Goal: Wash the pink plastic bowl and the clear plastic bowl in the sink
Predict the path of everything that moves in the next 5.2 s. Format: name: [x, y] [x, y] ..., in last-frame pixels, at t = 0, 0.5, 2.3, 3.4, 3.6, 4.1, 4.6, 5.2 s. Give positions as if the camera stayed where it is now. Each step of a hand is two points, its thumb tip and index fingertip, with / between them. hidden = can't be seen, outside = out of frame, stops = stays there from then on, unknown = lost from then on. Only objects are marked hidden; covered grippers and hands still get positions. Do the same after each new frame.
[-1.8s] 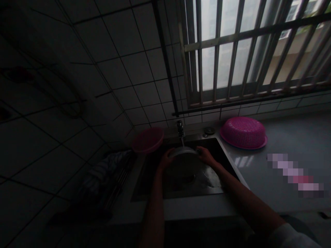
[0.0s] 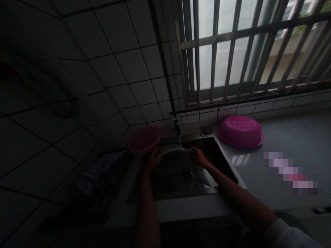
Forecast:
clear plastic bowl: [174, 161] [190, 156] [173, 166] [175, 168] stops
left hand: [164, 156]/[162, 147] [175, 157]/[174, 150] [165, 155]/[164, 155] stops
right hand: [191, 155]/[190, 153] [202, 147]/[201, 145] [185, 138]/[184, 137] [194, 142]/[194, 147] [195, 144]/[194, 142] [196, 140]/[197, 145] [196, 138]/[199, 147] [194, 144]/[193, 145]

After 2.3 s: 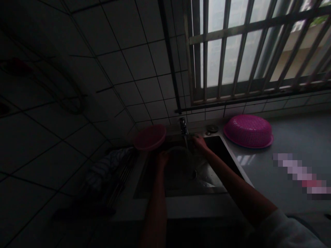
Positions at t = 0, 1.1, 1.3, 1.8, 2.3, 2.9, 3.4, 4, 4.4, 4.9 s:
clear plastic bowl: [177, 164] [179, 166] [179, 166] [179, 166] [179, 166] [179, 166] [180, 166] [180, 166] [186, 164] [194, 162]
right hand: [191, 136]/[189, 135] [199, 141]/[199, 145] [200, 142]/[200, 140] [201, 138]/[202, 143] [201, 136]/[205, 145] [199, 142]/[198, 143] [204, 135]/[209, 144] [202, 137]/[207, 146] [191, 164]/[188, 163] [195, 159]/[198, 159]

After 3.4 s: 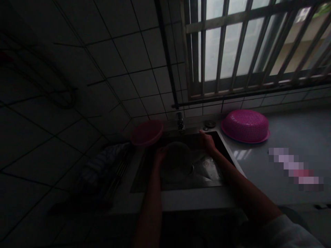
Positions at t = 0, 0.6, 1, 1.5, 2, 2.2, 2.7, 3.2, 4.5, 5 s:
clear plastic bowl: [176, 162] [176, 161] [182, 160] [190, 158] [193, 155] [194, 155] [194, 156] [193, 156] [205, 153] [202, 154]
right hand: [200, 130]/[205, 140] [198, 133]/[203, 142] [187, 160]/[184, 158] [191, 154]/[194, 154] unknown

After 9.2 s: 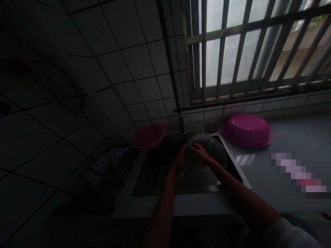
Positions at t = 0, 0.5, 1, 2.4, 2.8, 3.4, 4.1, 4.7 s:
left hand: [184, 145]/[193, 148] [185, 147]/[187, 145] [186, 147]/[189, 145] stops
right hand: [189, 148]/[188, 149] [188, 150]/[186, 152] [188, 150]/[187, 150] [191, 144]/[190, 146] [188, 149]/[187, 151] [192, 142]/[191, 145] [185, 158]/[186, 160] [184, 169]/[186, 169]

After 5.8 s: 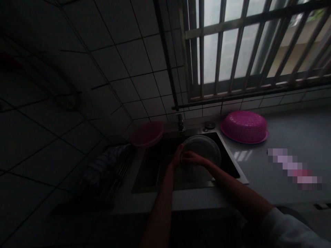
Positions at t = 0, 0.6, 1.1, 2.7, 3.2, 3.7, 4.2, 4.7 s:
right hand: [181, 160]/[183, 161] [184, 152]/[184, 153] [182, 156]/[182, 157] [184, 153]/[184, 152] [182, 158]/[182, 159] stops

